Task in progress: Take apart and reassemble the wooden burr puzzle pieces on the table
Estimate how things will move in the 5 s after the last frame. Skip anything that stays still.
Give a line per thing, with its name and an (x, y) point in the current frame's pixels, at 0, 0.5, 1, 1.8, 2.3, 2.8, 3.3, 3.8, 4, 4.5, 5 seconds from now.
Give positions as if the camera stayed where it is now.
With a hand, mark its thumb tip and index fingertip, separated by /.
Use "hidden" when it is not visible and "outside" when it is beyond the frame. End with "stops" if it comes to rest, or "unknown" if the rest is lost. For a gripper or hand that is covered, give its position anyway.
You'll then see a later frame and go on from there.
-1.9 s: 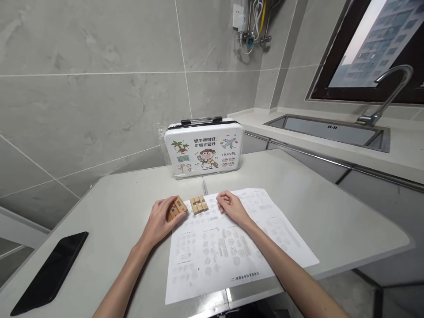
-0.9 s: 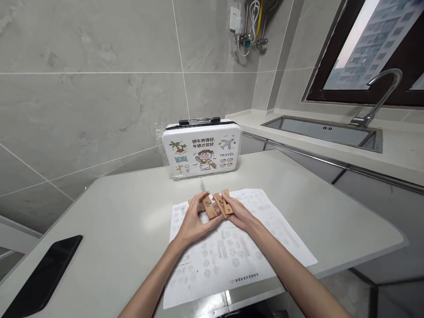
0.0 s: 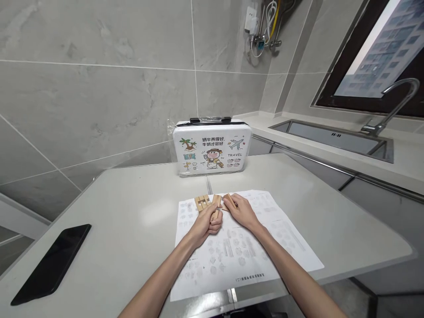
darker flat-slat wooden burr puzzle: (221, 204) (229, 199) (227, 203) (225, 208) (226, 205) (221, 208) (221, 207) (217, 202) (216, 200) (213, 200) (219, 201)
flat brown wooden puzzle slat: hidden hidden hidden hidden hidden hidden hidden hidden hidden (238, 192) (227, 197)
left hand: (219, 202)/(222, 211) (223, 206)/(226, 215) (226, 209)/(228, 219) (227, 211)/(229, 221) (227, 211)/(228, 221) (226, 210)/(225, 221) (225, 210)/(224, 222) (216, 203)/(222, 206) (215, 202)/(221, 204) (214, 201)/(220, 203) (218, 203)/(223, 208)
right hand: (224, 199)/(229, 209) (237, 188)/(224, 194) (232, 194)/(222, 196) (230, 199)/(222, 192) (227, 198)/(220, 191) (224, 203)/(215, 196) (228, 200)/(214, 199) (232, 197)/(229, 198) (225, 206)/(228, 206) (235, 192)/(229, 192) (230, 198)/(223, 199)

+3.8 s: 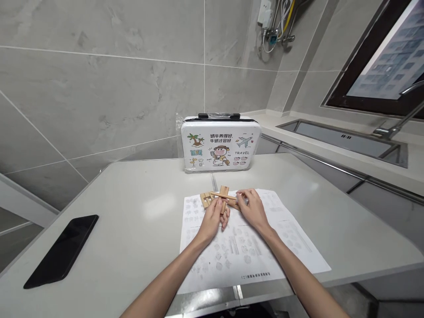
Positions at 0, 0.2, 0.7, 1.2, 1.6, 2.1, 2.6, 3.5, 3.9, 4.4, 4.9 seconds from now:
darker flat-slat wooden burr puzzle: (224, 198) (223, 197) (221, 195) (227, 197) (228, 200) (225, 196) (227, 196) (247, 182) (264, 185) (267, 188) (267, 188)
small light wooden burr puzzle: (207, 200) (207, 200) (207, 200) (207, 200) (207, 200) (207, 200) (207, 200) (207, 200) (211, 199) (215, 202) (217, 207)
flat brown wooden puzzle slat: hidden hidden (244, 189) (234, 194) (231, 197) (227, 192) (223, 194) hidden hidden hidden hidden
left hand: (223, 199)/(228, 203) (222, 198)/(227, 201) (221, 197)/(226, 199) (225, 199)/(230, 204) (228, 202)/(229, 209) (223, 199)/(227, 206) (231, 207)/(231, 212) (226, 203)/(222, 209) (220, 206)/(211, 189) (223, 210)/(216, 192) (220, 220)/(214, 200)
right hand: (238, 195)/(235, 195) (231, 203)/(234, 203) (242, 189)/(235, 189) (237, 195)/(229, 195) (237, 195)/(232, 200) (236, 195)/(232, 193) (232, 199)/(231, 198) (247, 188)/(247, 190) (261, 184)/(261, 187) (253, 184)/(252, 190) (221, 217)/(225, 211)

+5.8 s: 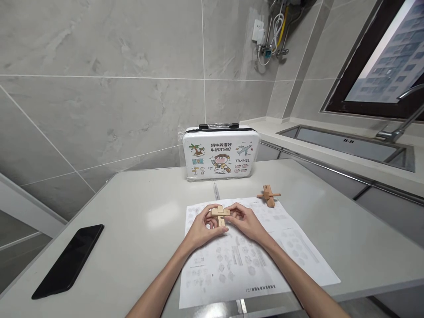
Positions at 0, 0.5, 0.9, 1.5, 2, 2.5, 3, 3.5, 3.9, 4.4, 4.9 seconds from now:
small light wooden burr puzzle: (219, 215) (206, 204) (205, 205) (211, 207) (217, 212) (218, 214) (218, 214) (220, 216) (240, 196) (254, 197) (254, 196)
left hand: (228, 229)/(221, 208) (216, 210)/(206, 199) (216, 209)/(205, 199) (218, 212)/(208, 199) (225, 221)/(217, 203) (228, 226)/(221, 205) (228, 226)/(221, 204) (227, 226)/(224, 203) (224, 220)/(218, 203) (223, 220)/(220, 209) (223, 218)/(222, 213)
right hand: (225, 217)/(225, 213) (223, 220)/(222, 211) (221, 228)/(221, 222) (221, 218)/(224, 219) (227, 215)/(223, 210) (226, 218)/(221, 213) (227, 213)/(222, 210) (226, 212)/(228, 222) (241, 198)/(241, 202) (251, 196)/(256, 199) (241, 199)/(244, 204)

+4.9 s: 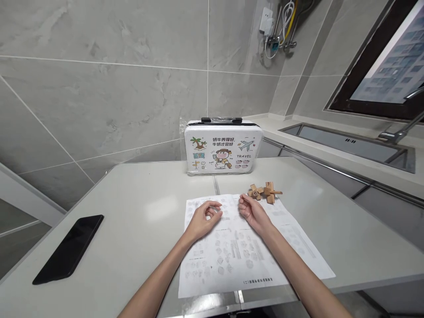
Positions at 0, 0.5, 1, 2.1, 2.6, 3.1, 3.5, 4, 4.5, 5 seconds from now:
darker flat-slat wooden burr puzzle: (270, 192) (270, 192) (270, 192) (270, 192) (270, 192) (270, 192) (270, 190) (252, 183) (219, 207) (219, 208)
left hand: (223, 212)/(222, 207) (221, 208)/(221, 219) (221, 207)/(221, 220) (219, 211)/(220, 220) (219, 211)/(220, 220) (219, 211)/(220, 220) (219, 211)/(220, 220) (220, 209)/(221, 214) (228, 221)/(218, 196) (229, 226)/(219, 196)
right hand: (241, 193)/(243, 199) (226, 204)/(228, 210) (224, 206)/(227, 211) (226, 204)/(228, 209) (229, 200)/(230, 207) (264, 186)/(261, 197) (267, 185)/(265, 193) (244, 191)/(242, 197) (224, 214)/(220, 212) (230, 205)/(228, 206)

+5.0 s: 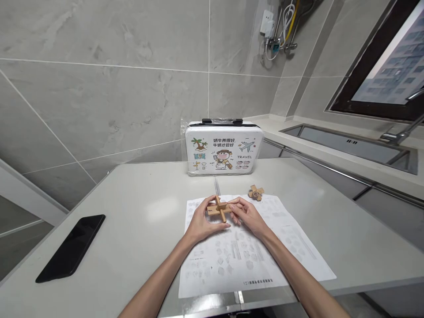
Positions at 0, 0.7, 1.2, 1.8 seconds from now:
darker flat-slat wooden burr puzzle: (219, 208) (221, 209) (230, 195) (224, 203)
flat brown wooden puzzle slat: (218, 202) (222, 206) (207, 201) (199, 203)
left hand: (229, 226)/(219, 197) (231, 227)/(225, 201) (210, 200)/(211, 203) (203, 200)/(201, 199)
right hand: (230, 206)/(228, 207) (229, 205)/(229, 207) (238, 196)/(239, 198) (232, 200)/(232, 203)

